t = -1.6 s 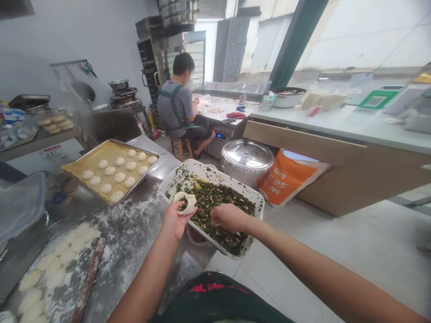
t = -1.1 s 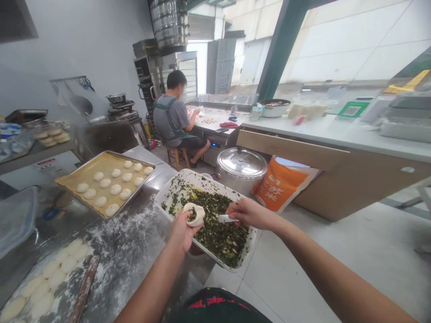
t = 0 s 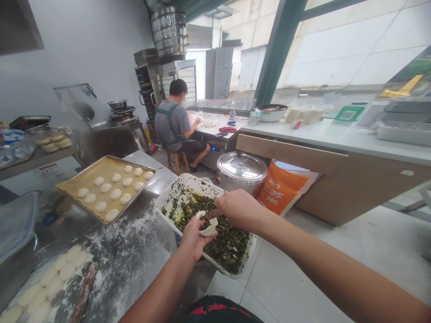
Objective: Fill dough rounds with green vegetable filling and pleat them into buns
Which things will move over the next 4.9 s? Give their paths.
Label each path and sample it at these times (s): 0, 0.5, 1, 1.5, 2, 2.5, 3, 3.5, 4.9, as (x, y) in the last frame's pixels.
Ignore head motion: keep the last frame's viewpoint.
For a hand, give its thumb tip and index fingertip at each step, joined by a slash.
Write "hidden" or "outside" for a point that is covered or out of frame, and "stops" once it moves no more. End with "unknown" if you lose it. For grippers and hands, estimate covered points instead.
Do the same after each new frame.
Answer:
filled dough bun: (207, 223) (203, 220) (206, 221) (207, 227) (205, 215) (207, 221) (207, 221) (208, 225) (205, 226)
metal filling spoon: (212, 214) (238, 217) (265, 221) stops
left hand: (205, 222)/(203, 214) (206, 220)/(201, 211) (206, 218)/(206, 211) (210, 225)/(212, 217) (205, 217)/(203, 204) (210, 222)/(209, 209) (205, 212)/(209, 207) (199, 204)/(211, 212) (193, 208)/(210, 214)
right hand: (223, 210)/(224, 211) (246, 207)/(243, 211) (214, 216)/(212, 215) (212, 220)/(209, 219) (212, 209)/(212, 213) (214, 216)/(208, 212) (212, 212)/(212, 215) (213, 220)/(211, 220) (213, 219)/(216, 223)

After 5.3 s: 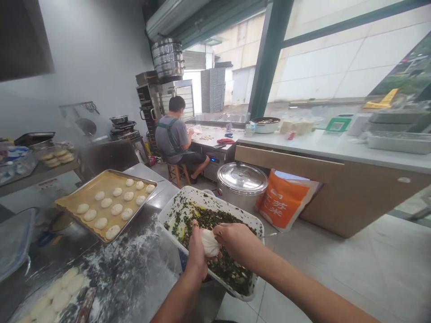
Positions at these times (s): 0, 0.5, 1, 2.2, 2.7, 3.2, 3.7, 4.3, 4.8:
filled dough bun: (209, 242) (211, 244) (212, 246) (213, 243) (214, 245) (215, 248) (215, 246) (223, 243) (227, 248)
right hand: (219, 236)/(219, 240) (221, 236)/(224, 242) (223, 235)/(221, 242) (224, 236)/(221, 241) (222, 238)/(222, 245) (224, 241)/(221, 245) (223, 236)/(224, 240) (228, 230)/(226, 234) (229, 235)/(228, 237)

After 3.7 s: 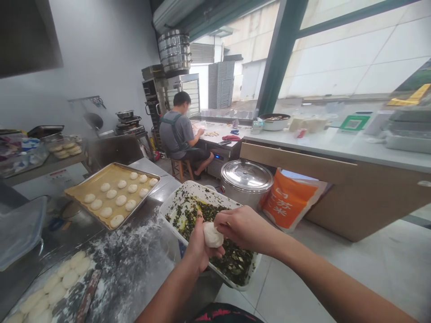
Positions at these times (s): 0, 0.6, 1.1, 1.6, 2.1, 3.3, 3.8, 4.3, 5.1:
filled dough bun: (213, 235) (220, 233) (222, 238) (198, 246) (135, 253) (117, 175) stops
wooden rolling pin: (88, 296) (88, 296) (88, 296) (88, 296) (88, 296) hidden hidden (21, 307) outside
dough round: hidden hidden hidden hidden hidden hidden hidden (27, 300) (24, 322)
left hand: (202, 214)/(221, 226) (207, 213)/(225, 228) (206, 217)/(227, 230) (180, 234)/(199, 235) (121, 249)/(135, 236) unknown
right hand: (221, 226)/(222, 230) (226, 221)/(224, 225) (227, 226)/(226, 228) (206, 230)/(204, 234) (143, 263)/(116, 249) (118, 178)/(113, 173) (105, 183)/(101, 181) (73, 186)/(74, 179) outside

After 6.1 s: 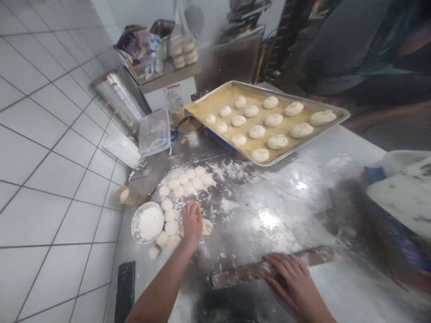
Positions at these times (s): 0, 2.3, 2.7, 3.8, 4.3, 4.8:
wooden rolling pin: (273, 267) (270, 280) (273, 292) hidden hidden hidden
dough round: (205, 227) (243, 258) (238, 267) (285, 217) stops
dough round: (207, 180) (207, 180) (207, 180) hidden (206, 180) (217, 194)
left hand: (205, 215)/(207, 209) (243, 253)/(243, 255) (241, 261)/(241, 260) (221, 183)/(221, 176) unknown
right hand: (272, 279)/(266, 260) (268, 266)/(267, 247) (266, 270)/(264, 251) unknown

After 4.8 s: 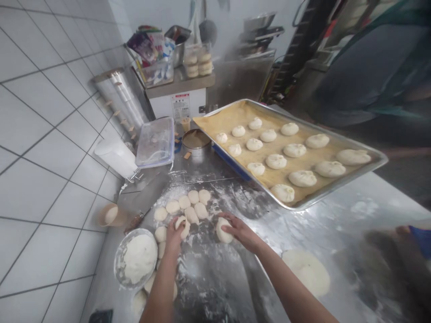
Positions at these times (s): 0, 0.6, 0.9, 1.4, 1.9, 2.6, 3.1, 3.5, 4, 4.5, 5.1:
dough round: (224, 230) (225, 254) (225, 270) (226, 302) (242, 302) (258, 264) (270, 238) (267, 232) stops
dough round: (182, 226) (200, 254) (202, 275) (201, 276) (200, 278) (226, 285) (258, 295) stops
dough round: (201, 211) (201, 211) (201, 211) (201, 211) (201, 211) (201, 211) (201, 211) (209, 222) (222, 240) (224, 249) (228, 263)
dough round: (191, 215) (191, 215) (191, 215) (191, 215) (191, 215) (191, 215) (191, 215) (189, 215) (198, 243) (198, 244) (193, 251)
left hand: (186, 223)/(184, 219) (201, 262)/(204, 248) (192, 270)/(189, 253) (203, 261)/(195, 242) (190, 246)/(180, 232) (230, 261)/(226, 240) (222, 268)/(214, 247) (185, 206)/(185, 209) (195, 227)/(195, 230) (194, 227)/(193, 215) (201, 266)/(202, 261)
right hand: (224, 224)/(220, 216) (234, 219)/(230, 207) (227, 289)/(220, 268) (224, 268)/(222, 250) (246, 279)/(240, 262) (227, 282)/(222, 258) (236, 227)/(234, 215) unknown

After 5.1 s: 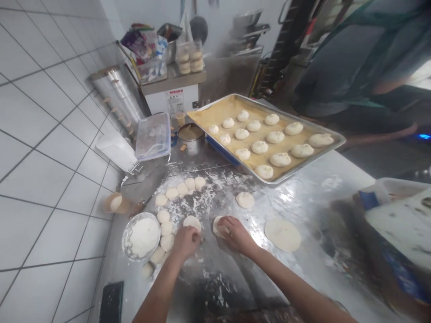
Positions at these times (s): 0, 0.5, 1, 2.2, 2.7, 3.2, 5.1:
dough round: (220, 226) (230, 211) (240, 198) stops
dough round: (192, 224) (228, 236) (222, 238) stops
dough round: (200, 183) (200, 183) (199, 184) (210, 218) (224, 214) (238, 209) (238, 209)
dough round: (191, 184) (191, 184) hidden (200, 224) hidden hidden hidden
left hand: (199, 234)/(200, 230) (220, 230)/(220, 218) (197, 178)/(198, 178) (193, 217)/(193, 208) (199, 200)/(197, 190) (191, 221)/(193, 216) unknown
right hand: (223, 228)/(217, 222) (225, 198)/(224, 189) (200, 190)/(198, 183) (211, 219)/(207, 208) (226, 214)/(221, 207) (188, 190)/(184, 185) (184, 201)/(178, 192)

